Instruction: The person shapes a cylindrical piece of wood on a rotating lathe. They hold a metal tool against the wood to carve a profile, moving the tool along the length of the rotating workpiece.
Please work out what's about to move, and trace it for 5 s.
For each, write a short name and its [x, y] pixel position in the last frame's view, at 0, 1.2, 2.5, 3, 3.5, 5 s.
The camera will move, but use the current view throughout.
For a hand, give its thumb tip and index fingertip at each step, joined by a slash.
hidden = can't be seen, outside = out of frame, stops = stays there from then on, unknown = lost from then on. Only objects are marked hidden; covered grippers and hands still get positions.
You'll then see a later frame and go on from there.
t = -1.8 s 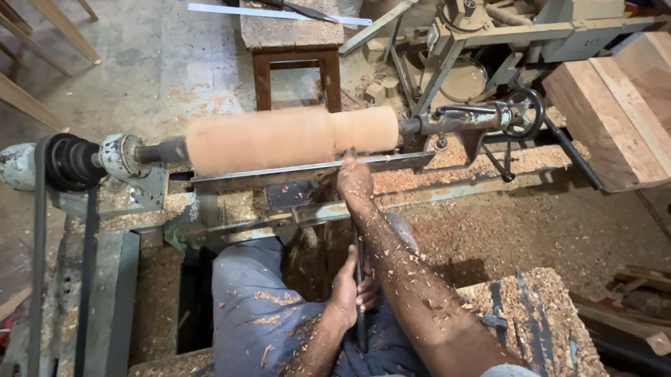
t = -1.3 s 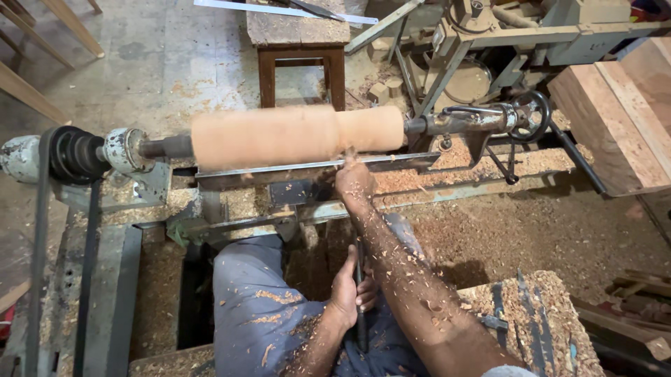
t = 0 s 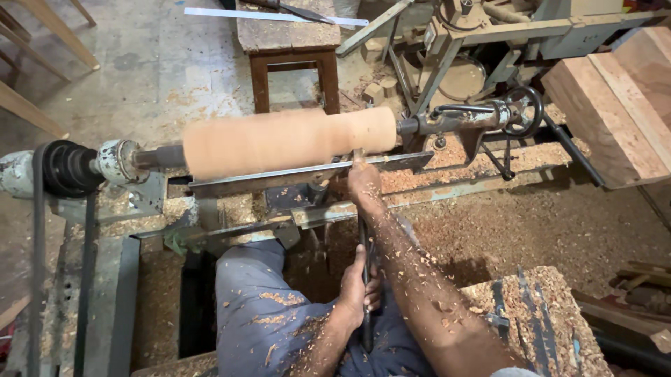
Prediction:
long metal turning chisel: [365, 250] [370, 252] [391, 242] [392, 241] [389, 240] [383, 241]
left hand: [357, 247]/[372, 274] [362, 247]/[379, 274] [397, 243]/[406, 261] [398, 245]/[410, 259] [394, 242]/[403, 260] [387, 244]/[396, 259]
right hand: [355, 156]/[351, 170] [359, 158]/[357, 173] [381, 149]/[372, 173] [378, 149]/[370, 172] [379, 150]/[371, 171] [364, 150]/[357, 166]

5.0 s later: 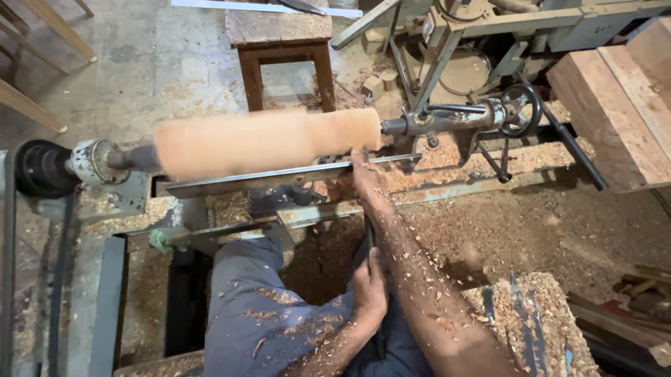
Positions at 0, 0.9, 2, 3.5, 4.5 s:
long metal turning chisel: [372, 247] [363, 253] [366, 250] [360, 251] [388, 251]
left hand: [374, 252]/[385, 265] [361, 255]/[380, 272] [364, 251]/[381, 270] [357, 251]/[373, 272] [384, 201]/[374, 182]
right hand: [354, 152]/[349, 168] [343, 151]/[339, 177] [351, 149]/[348, 173] [346, 152]/[351, 168] [400, 149]/[386, 171]

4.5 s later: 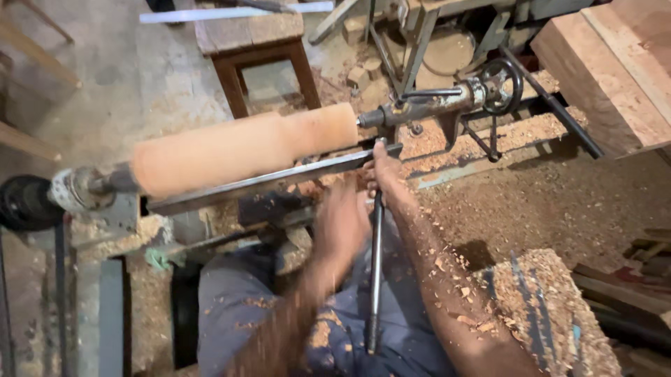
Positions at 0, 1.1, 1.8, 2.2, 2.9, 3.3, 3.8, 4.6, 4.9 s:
long metal turning chisel: [376, 246] [379, 242] [383, 242] [379, 243] [368, 250] [373, 247] [371, 245] [358, 248] [357, 252]
left hand: [362, 198]/[351, 180] [391, 246]/[399, 256] [394, 247]/[393, 258] [391, 247]/[389, 256] [380, 253]/[383, 261] [385, 251]/[384, 261] [383, 249]/[383, 263] [371, 254]/[379, 249] [367, 256]/[371, 244]
right hand: [380, 142]/[368, 166] [359, 141]/[353, 168] [366, 143]/[359, 167] [361, 144]/[355, 170] [342, 147]/[343, 167] [348, 145]/[348, 162] [343, 145]/[341, 166] [325, 145]/[331, 168] [323, 149]/[336, 167]

